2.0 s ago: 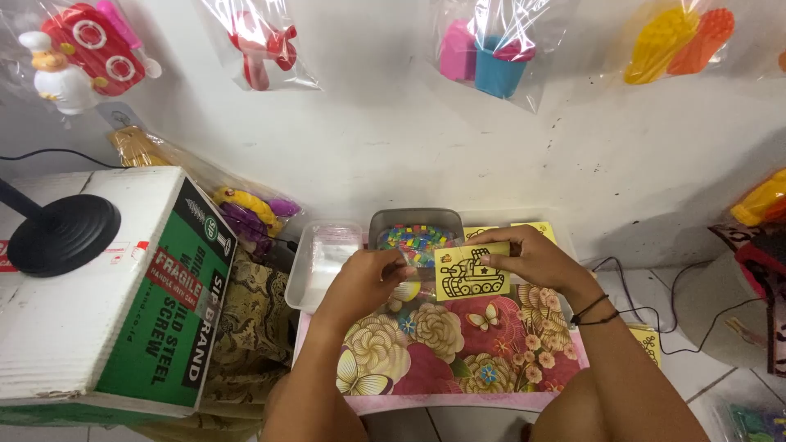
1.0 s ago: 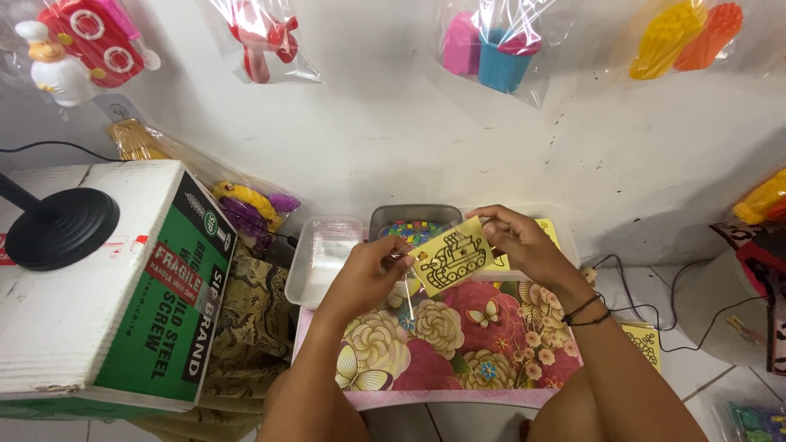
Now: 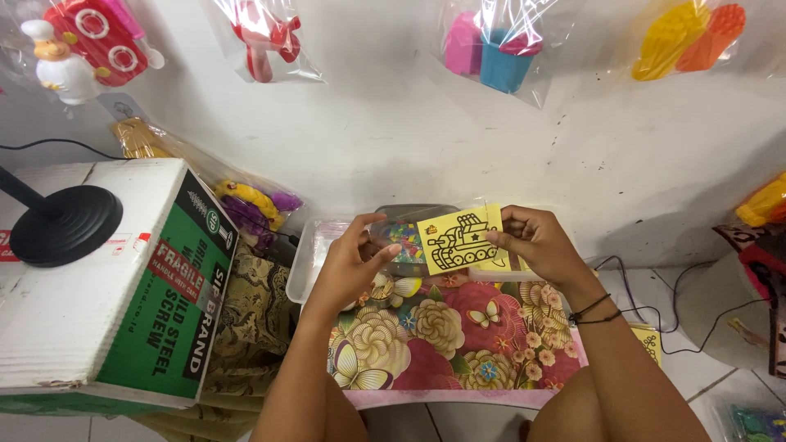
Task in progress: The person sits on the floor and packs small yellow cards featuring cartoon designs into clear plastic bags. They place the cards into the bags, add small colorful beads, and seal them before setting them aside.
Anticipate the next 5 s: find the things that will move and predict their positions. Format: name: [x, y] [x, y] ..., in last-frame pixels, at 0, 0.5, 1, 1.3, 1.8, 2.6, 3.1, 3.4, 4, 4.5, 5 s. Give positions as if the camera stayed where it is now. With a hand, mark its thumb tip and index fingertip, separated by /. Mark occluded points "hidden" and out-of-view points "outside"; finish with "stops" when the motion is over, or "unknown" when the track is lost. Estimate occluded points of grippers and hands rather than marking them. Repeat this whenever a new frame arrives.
yellow tank picture card: [463, 239] [448, 240] [441, 247] [437, 249] [433, 250] [429, 253] [427, 256] [426, 258] [407, 246] [376, 231] [369, 232]
clear plastic bag: [440, 239] [433, 240] [426, 245] [426, 247] [428, 248] [429, 250] [435, 255] [435, 256] [420, 243] [391, 227] [385, 229]
left hand: [396, 252]/[386, 220] [405, 252]/[399, 223] [402, 256]/[401, 232] [400, 255]/[397, 235] [398, 257]/[395, 237] [403, 260]/[398, 233] [417, 265]/[412, 244] [419, 266]/[413, 246] [395, 254]/[390, 238] [365, 239]/[360, 220] [362, 240]/[359, 222]
right hand: [487, 234]/[494, 236] [493, 235]/[479, 226] [476, 242]/[475, 204] [476, 246]/[477, 194] [476, 248]/[476, 194] [473, 253]/[473, 195] [471, 258]/[466, 202] [474, 258]/[467, 203] [480, 249]/[478, 193] [486, 238]/[483, 198] [424, 273]/[434, 254]

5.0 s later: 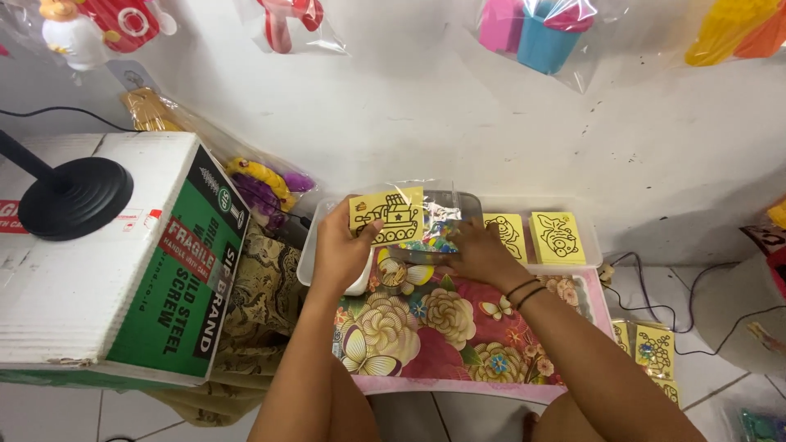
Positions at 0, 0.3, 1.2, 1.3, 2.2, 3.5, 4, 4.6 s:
yellow tank picture card: [387, 216] [390, 218] [388, 218] [388, 218] [399, 219] [458, 257] stops
clear plastic bag: [404, 214] [407, 216] [407, 215] [407, 215] [418, 214] [477, 257] stops
small bunch of colorful beads: hidden hidden [461, 225] [466, 220] [495, 214] [453, 239] [452, 240] [448, 234]
left hand: [379, 223]/[377, 204] [379, 223]/[380, 205] [379, 224]/[380, 206] [379, 224]/[380, 206] [390, 225]/[386, 209] [447, 253]/[442, 244] [442, 250]/[441, 246] [430, 239]/[434, 249]
right hand: [438, 260]/[448, 241] [429, 261]/[449, 241] [468, 227]/[462, 216] [470, 224]/[458, 205] [516, 211]/[510, 198] [472, 241]/[483, 245] [473, 249]/[477, 248] [466, 242]/[477, 245]

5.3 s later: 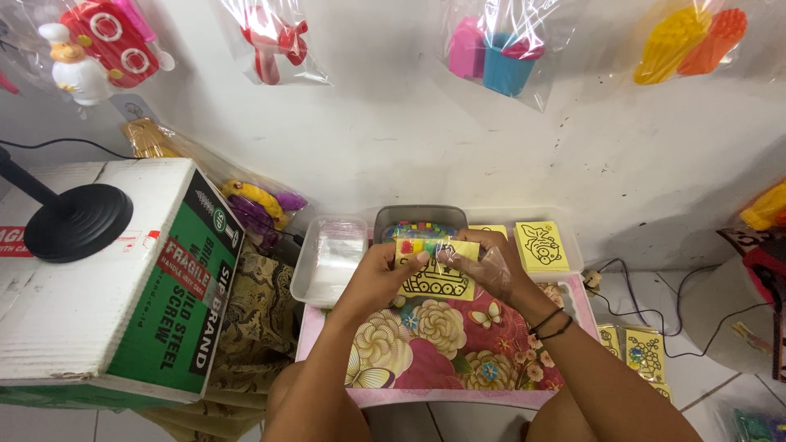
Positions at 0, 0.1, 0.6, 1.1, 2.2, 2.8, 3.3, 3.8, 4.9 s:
yellow tank picture card: [436, 269] [434, 268] [367, 229] stops
clear plastic bag: [452, 269] [452, 268] [383, 223] [384, 221] [387, 227] stops
small bunch of colorful beads: [425, 247] [425, 245] [350, 213] stops
thin wooden toothpick: hidden hidden hidden hidden hidden hidden hidden [407, 285] [448, 242]
left hand: [422, 258]/[424, 266] [421, 257]/[421, 264] [352, 219]/[353, 228] stops
right hand: [441, 257]/[455, 259] [440, 253]/[458, 257] [433, 268]/[437, 267] [408, 306]/[386, 286] [396, 295]/[389, 291] [386, 298]/[390, 296] [397, 265]/[400, 270] [415, 296]/[413, 294] [455, 245]/[455, 234]

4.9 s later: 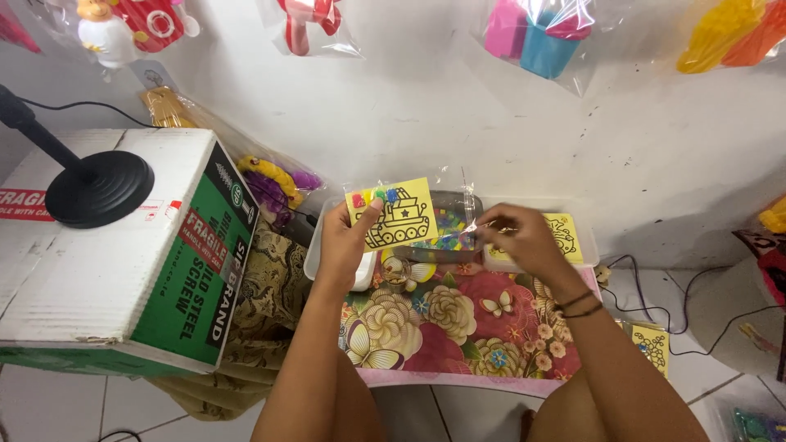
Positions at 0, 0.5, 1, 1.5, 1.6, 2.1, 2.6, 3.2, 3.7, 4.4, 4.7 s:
yellow tank picture card: [392, 215] [411, 223] [428, 230] [426, 229] [428, 229] [428, 228] [420, 225] [419, 224] [422, 227] [428, 230] [429, 230]
clear plastic bag: [409, 211] [428, 221] [446, 227] [443, 227] [445, 228] [443, 226] [436, 223] [435, 222] [439, 224] [444, 228] [444, 228]
small bunch of colorful beads: [376, 198] [394, 203] [412, 211] [410, 209] [411, 209] [412, 212] [405, 211] [403, 210] [406, 212] [412, 214] [414, 215]
thin wooden toothpick: [470, 230] [488, 218] [489, 222] [481, 223] [479, 227] [472, 223] [469, 221] [460, 216] [456, 217] [448, 224] [448, 225]
left hand: [378, 202]/[379, 205] [393, 213]/[395, 215] [413, 218]/[415, 220] [408, 214]/[410, 217] [408, 214]/[411, 218] [431, 236]/[418, 218] [426, 237]/[409, 218] [423, 235]/[405, 217] [425, 237]/[408, 218] [428, 237]/[416, 219] [430, 238]/[417, 220]
right hand: [478, 233]/[478, 222] [508, 217]/[507, 211] [511, 217]/[510, 209] [503, 220]/[501, 211] [494, 224]/[494, 219] [482, 226]/[474, 223] [500, 209]/[474, 213] [484, 223]/[470, 213] [473, 239]/[466, 216] [470, 244]/[456, 227] [488, 223]/[465, 233]

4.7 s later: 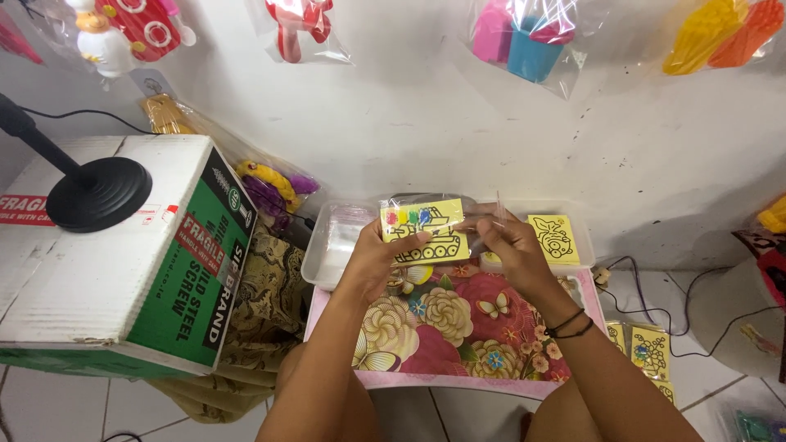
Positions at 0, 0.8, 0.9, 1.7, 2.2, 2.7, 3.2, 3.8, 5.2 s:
yellow tank picture card: [425, 232] [421, 231] [421, 232] [469, 250] [458, 261] [455, 243] [468, 263] [485, 249] outside
clear plastic bag: [440, 230] [437, 229] [437, 230] [470, 236] [456, 245] [455, 240] [468, 260] [485, 248] outside
small bunch of colorful beads: [410, 217] [406, 216] [408, 216] [465, 264] [457, 276] [455, 255] [472, 278] [489, 263] outside
left hand: [426, 240]/[414, 222] [422, 239]/[410, 223] [422, 239]/[409, 222] [426, 227]/[413, 202] [422, 228]/[413, 216] [419, 229]/[421, 226] [439, 243]/[436, 216] [439, 247]/[435, 225] [357, 287]/[360, 278]
right hand: [482, 224]/[460, 235] [488, 216]/[449, 225] [480, 224]/[448, 231] [485, 228]/[509, 171] [471, 235]/[483, 195] [473, 230]/[473, 226] [479, 224]/[482, 237] [501, 236]/[507, 191] outside

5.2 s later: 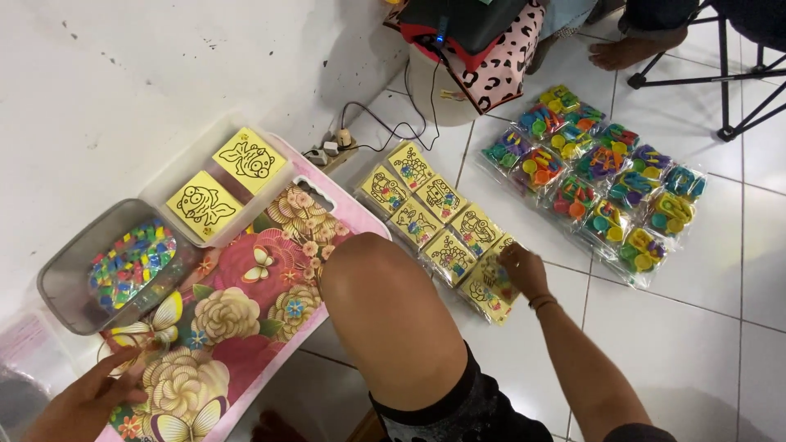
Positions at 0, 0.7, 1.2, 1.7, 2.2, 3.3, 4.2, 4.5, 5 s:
yellow tank picture card: [494, 282] [492, 290] [495, 300] hidden hidden hidden hidden hidden hidden
clear plastic bag: [494, 282] [492, 290] [495, 300] hidden hidden hidden hidden hidden hidden
clear plastic bag: hidden hidden hidden hidden hidden [98, 339] [89, 260] [81, 237] [87, 265]
left hand: [131, 375]/[136, 361] [153, 366]/[157, 346] [144, 354]/[148, 333] [72, 381]/[75, 358] [78, 382]/[85, 359] [144, 373]/[131, 362] [105, 310]/[116, 302] [128, 287]/[110, 269] [108, 291]/[107, 269]
right hand: [501, 260]/[503, 258] [480, 302]/[493, 280] [449, 200]/[451, 182] [159, 305]/[134, 286] [267, 300]/[251, 292] [236, 314]/[223, 303] [93, 251]/[120, 262] [107, 224]/[110, 226] [109, 260]/[113, 252]

